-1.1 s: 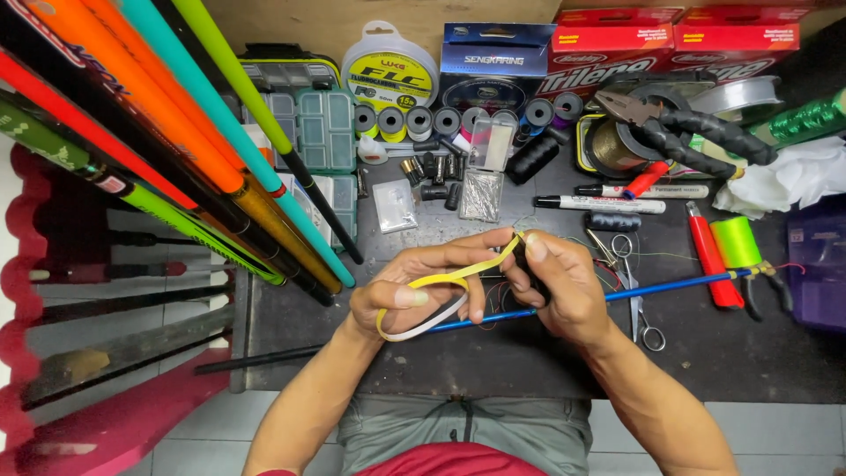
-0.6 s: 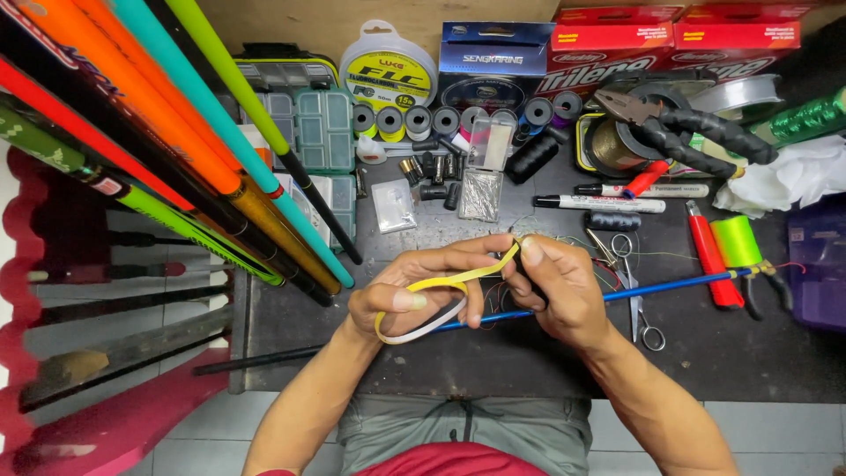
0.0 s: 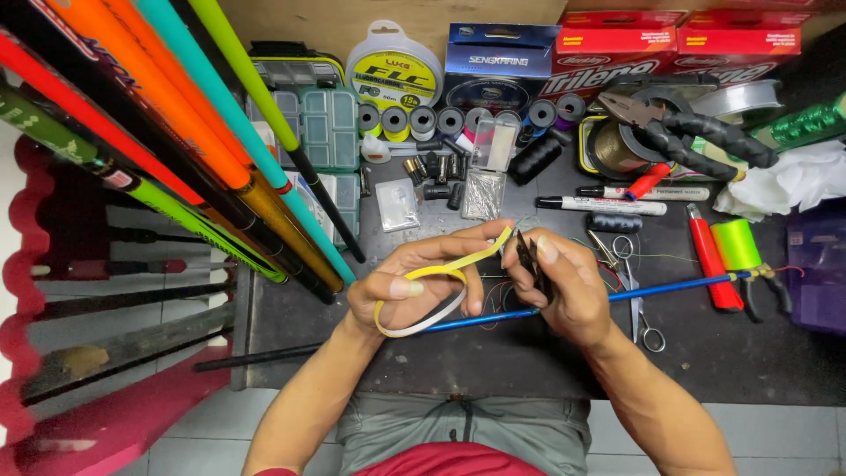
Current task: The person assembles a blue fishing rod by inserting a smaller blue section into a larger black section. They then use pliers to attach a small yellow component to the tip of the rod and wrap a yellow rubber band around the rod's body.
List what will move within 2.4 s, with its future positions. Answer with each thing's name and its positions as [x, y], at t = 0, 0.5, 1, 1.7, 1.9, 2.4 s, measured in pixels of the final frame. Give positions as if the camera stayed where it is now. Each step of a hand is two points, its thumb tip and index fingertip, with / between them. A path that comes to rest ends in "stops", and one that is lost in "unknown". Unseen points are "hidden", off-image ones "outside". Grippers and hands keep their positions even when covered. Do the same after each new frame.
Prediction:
small black snips: [531, 263] [530, 262] [532, 268] [535, 275] [535, 275] [583, 256]
right hand: [544, 245]/[502, 262] [553, 227]/[497, 260] [553, 230]/[502, 276] [528, 244]/[517, 291] [526, 243]/[517, 291] [537, 241]/[542, 223]

